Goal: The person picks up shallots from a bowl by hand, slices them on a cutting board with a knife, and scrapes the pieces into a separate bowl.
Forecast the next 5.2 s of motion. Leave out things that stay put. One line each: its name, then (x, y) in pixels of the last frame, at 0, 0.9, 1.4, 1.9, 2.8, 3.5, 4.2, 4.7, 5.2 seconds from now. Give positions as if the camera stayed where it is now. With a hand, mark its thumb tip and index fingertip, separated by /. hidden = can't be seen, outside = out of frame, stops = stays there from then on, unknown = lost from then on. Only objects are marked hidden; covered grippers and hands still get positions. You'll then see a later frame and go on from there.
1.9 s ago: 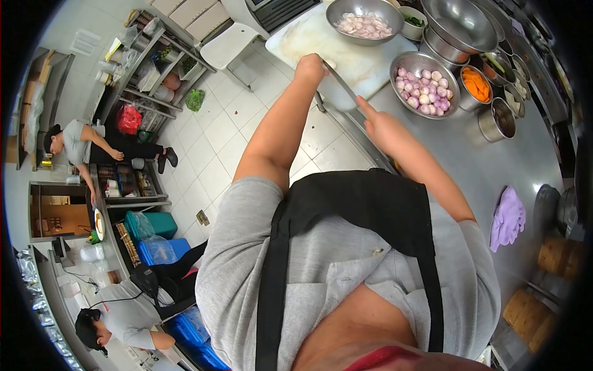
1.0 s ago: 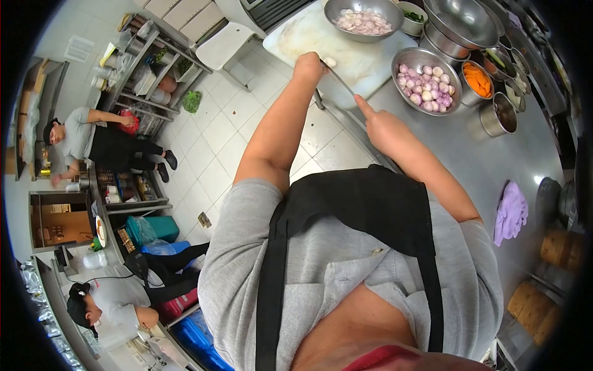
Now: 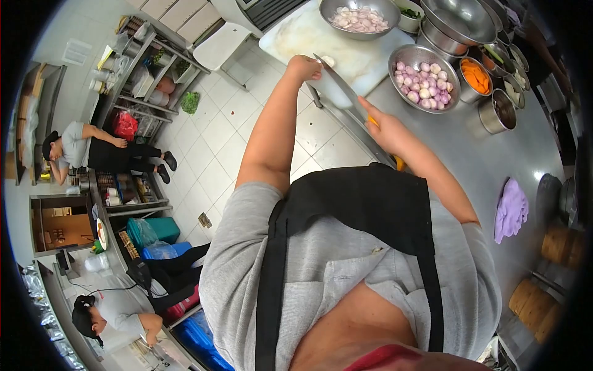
chef's knife with yellow handle: (357, 103) (366, 108) (366, 104) (361, 101) (365, 100) (359, 96) (352, 91) (361, 99) (358, 96)
right hand: (371, 122)/(361, 95) (381, 116)/(374, 101) (378, 122)/(375, 96) (374, 117)/(370, 95) (381, 124)/(374, 96) (374, 120)/(369, 92) (363, 108)/(354, 82) (378, 122)/(370, 94) (377, 123)/(369, 94)

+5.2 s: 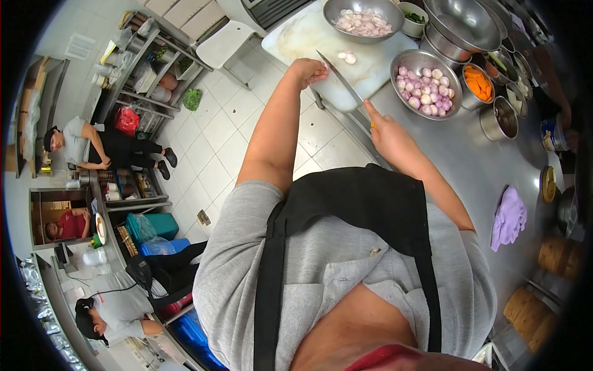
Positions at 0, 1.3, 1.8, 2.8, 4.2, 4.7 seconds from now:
chef's knife with yellow handle: (359, 101) (355, 99) (364, 102) (360, 112) (355, 118) (368, 109)
peeled shallot: (324, 70) (325, 70) (323, 66) (321, 70) (322, 69) (314, 63)
left hand: (323, 61)/(325, 63) (325, 62)/(326, 64) (324, 62)/(325, 63) (324, 70)/(308, 70) (325, 69)/(306, 68) (313, 59)/(312, 57)
right hand: (376, 129)/(369, 99) (370, 121)/(361, 94) (379, 122)/(372, 93) (372, 122)/(368, 105) (363, 128)/(359, 109) (393, 134)/(379, 108)

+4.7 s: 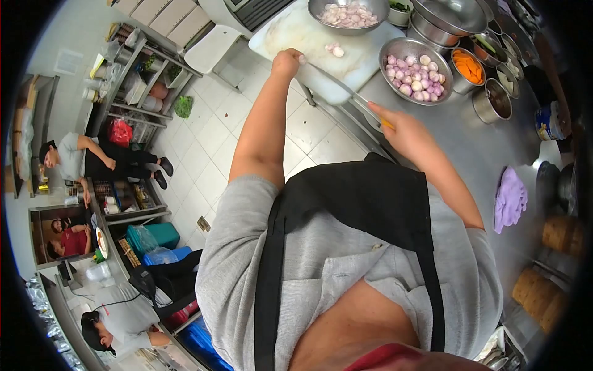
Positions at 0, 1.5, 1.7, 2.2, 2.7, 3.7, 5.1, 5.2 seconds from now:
chef's knife with yellow handle: (359, 99) (376, 94) (371, 90) (345, 98) (382, 66) (476, 107) (354, 83) (355, 84)
peeled shallot: (302, 59) (322, 48) hidden hidden hidden hidden hidden hidden
peeled shallot: hidden hidden hidden hidden hidden (423, 72) (320, 60) (318, 60)
left hand: (301, 55)/(300, 53) (320, 44)/(309, 36) (326, 43)/(315, 35) (321, 44)/(312, 37) outside (421, 77)/(429, 74) (324, 57)/(316, 57) (324, 57)/(317, 57)
right hand: (386, 122)/(371, 97) (387, 108)/(387, 88) (381, 105)/(381, 85) (354, 111)/(349, 89) (392, 94)/(386, 62) (480, 141)/(488, 110) (371, 105)/(359, 80) (374, 109)/(362, 84)

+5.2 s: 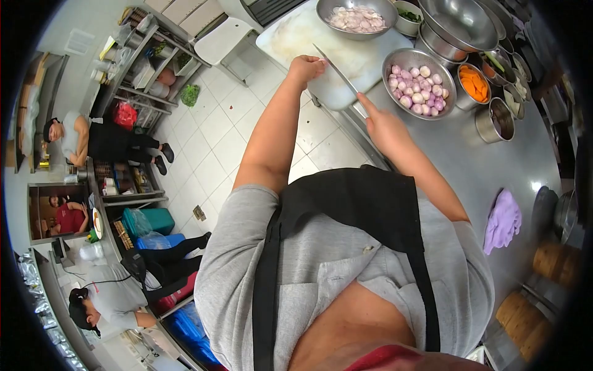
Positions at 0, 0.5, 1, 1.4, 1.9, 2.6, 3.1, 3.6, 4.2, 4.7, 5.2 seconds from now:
chef's knife with yellow handle: (355, 92) (345, 82) (359, 99) (357, 97) (356, 95) (355, 94) (360, 100) (365, 107) (356, 94) (364, 106) (357, 97)
right hand: (372, 119)/(362, 92) (359, 103)/(349, 78) (377, 128)/(368, 101) (375, 124)/(366, 94) (372, 121)/(364, 92) (371, 118)/(361, 90) (377, 128)/(368, 99) (384, 137)/(376, 107) (371, 116)/(361, 88) (383, 135)/(374, 104) (376, 122)/(363, 93)

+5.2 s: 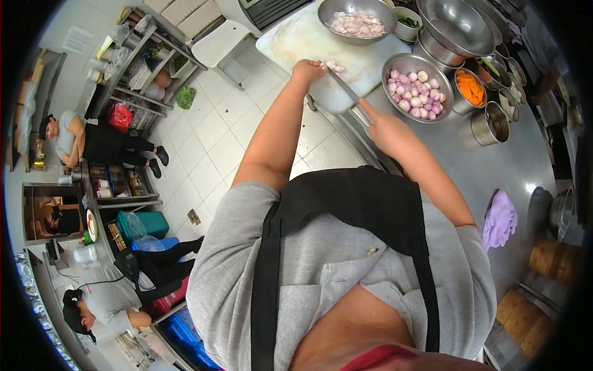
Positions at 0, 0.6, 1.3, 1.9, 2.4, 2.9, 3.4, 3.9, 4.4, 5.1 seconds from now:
chef's knife with yellow handle: (357, 100) (371, 112) (362, 117) (359, 105) (366, 112) (353, 98) (364, 114) (351, 98) (362, 110) (355, 110)
right hand: (375, 125)/(363, 97) (381, 128)/(378, 100) (373, 136)/(369, 110) (372, 129)/(366, 103) (382, 140)/(374, 113) (367, 123)/(359, 98) (380, 142)/(373, 116) (370, 122)/(357, 98) (381, 140)/(372, 112) (373, 132)/(362, 104)

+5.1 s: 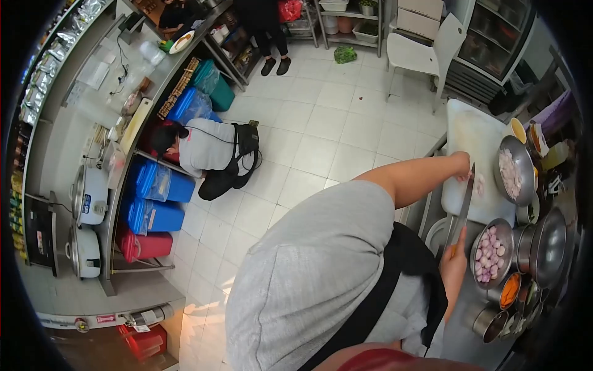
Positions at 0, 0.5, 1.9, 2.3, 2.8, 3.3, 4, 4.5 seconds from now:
chef's knife with yellow handle: (461, 223) (464, 213) hidden (452, 219) (464, 235) (455, 231) (457, 230) (452, 224)
left hand: (469, 174)/(466, 172) (470, 172)/(469, 171) (462, 174)/(452, 156) (461, 171)/(450, 153) (465, 170)/(465, 161) (463, 177)/(460, 162) (465, 176)/(455, 157) (463, 175)/(454, 157)

